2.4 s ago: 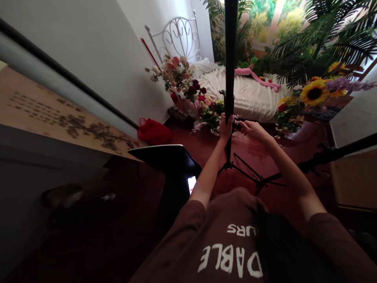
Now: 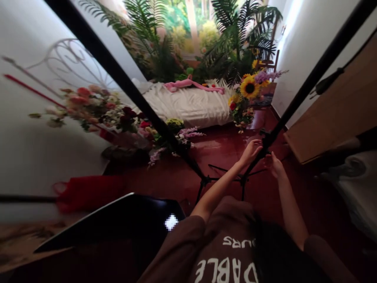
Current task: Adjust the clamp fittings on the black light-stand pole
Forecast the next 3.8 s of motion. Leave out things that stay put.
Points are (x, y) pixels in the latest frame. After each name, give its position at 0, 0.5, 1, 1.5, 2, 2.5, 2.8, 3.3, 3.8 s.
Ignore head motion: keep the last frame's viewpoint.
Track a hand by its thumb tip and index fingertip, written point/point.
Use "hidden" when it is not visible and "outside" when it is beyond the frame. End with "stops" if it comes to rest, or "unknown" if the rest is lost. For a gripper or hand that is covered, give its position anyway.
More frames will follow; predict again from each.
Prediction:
black light stand: (272, 135) (271, 134) (270, 134) (272, 133) (279, 124) stops
left hand: (261, 147)/(259, 142) (266, 149)/(265, 143) (266, 149)/(265, 142) (265, 148)/(265, 147) stops
right hand: (270, 151)/(266, 157) (271, 151)/(268, 156) (271, 160)/(267, 162) (264, 142)/(268, 139) (281, 118)/(286, 109) (272, 160)/(273, 152) (270, 160)/(271, 152) (270, 158)/(271, 152) (271, 154)/(270, 157)

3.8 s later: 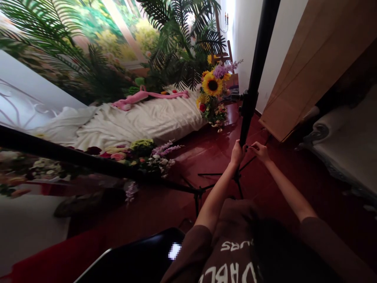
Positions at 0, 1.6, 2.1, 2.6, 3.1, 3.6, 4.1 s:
black light stand: (109, 167) (109, 167) (109, 167) (109, 167) (101, 162) (100, 162) (99, 156)
black light stand: (247, 118) (245, 120) (246, 123) (244, 132) stops
left hand: (245, 145)/(242, 142) (245, 144)/(242, 142) (239, 151)/(238, 146) (147, 197)/(149, 193) (138, 167)/(135, 164) (139, 166)/(133, 164) (140, 164)/(137, 161)
right hand: (249, 147)/(251, 149) (250, 140)/(249, 144) (246, 148)/(246, 159) unknown

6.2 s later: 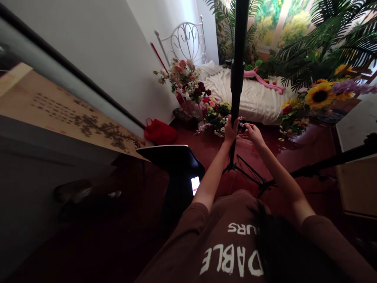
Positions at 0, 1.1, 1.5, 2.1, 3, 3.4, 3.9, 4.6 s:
black light stand: (235, 102) (244, 107) stops
black light stand: (333, 161) (356, 148) (353, 148) (355, 149) (351, 150) (363, 153) (349, 157) (339, 161)
left hand: (239, 118)/(237, 114) (317, 169)/(316, 163) (315, 169)/(314, 166) (314, 169)/(312, 166) (315, 170)/(313, 165) (315, 172)/(314, 164) (312, 171)/(312, 165) (315, 171)/(312, 166)
right hand: (245, 123)/(246, 124) (325, 183)/(312, 181) (323, 175)/(319, 180) (318, 178)/(320, 179) unknown

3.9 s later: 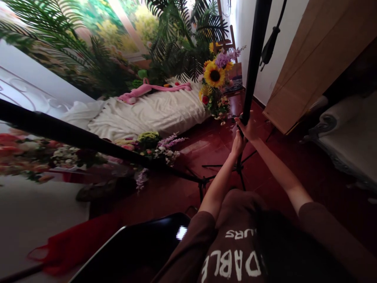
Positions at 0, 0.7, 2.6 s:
black light stand: (118, 152) (118, 152) (101, 147)
left hand: (245, 136)/(243, 131) (247, 135)/(243, 132) (141, 154)/(149, 153)
right hand: (236, 119)/(240, 114) (251, 138)/(251, 137) (160, 154)/(172, 160)

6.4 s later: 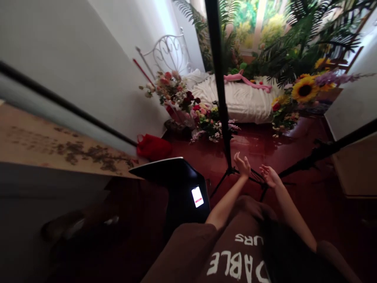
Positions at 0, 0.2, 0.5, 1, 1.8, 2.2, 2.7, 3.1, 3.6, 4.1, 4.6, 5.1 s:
black light stand: (321, 153) (321, 153) (321, 150) (327, 148) (326, 149) (329, 148) (343, 137) (343, 137) (346, 137) (344, 139) (342, 139) (344, 142)
left hand: (244, 156)/(239, 151) (260, 157)/(260, 151) (311, 165)/(307, 156) unknown
right hand: (264, 167)/(264, 166) (285, 173)/(287, 174) (325, 168)/(317, 173) (317, 168)/(314, 171) (316, 174)/(314, 169) (311, 151)/(321, 148) unknown

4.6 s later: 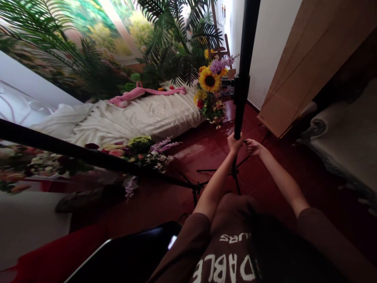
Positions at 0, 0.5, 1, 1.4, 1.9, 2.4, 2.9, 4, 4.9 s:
black light stand: (109, 162) (109, 162) (109, 162) (95, 158) (91, 159) (92, 154) (66, 150) (78, 148) (79, 151)
black light stand: (239, 114) (239, 117) (236, 126) stops
left hand: (242, 132)/(240, 138) (235, 146)/(234, 144) (169, 180)/(171, 178) (134, 167)/(133, 166) (139, 160)/(141, 163) (142, 160)/(142, 161) (141, 158)/(140, 161) (130, 151)/(138, 159) (130, 150)/(138, 159)
right hand: (245, 142)/(252, 142) (236, 153)/(238, 153) (211, 162)/(212, 161) (170, 165)/(172, 167) (150, 170)/(158, 162) (118, 174)/(126, 167) (44, 159)/(72, 156) unknown

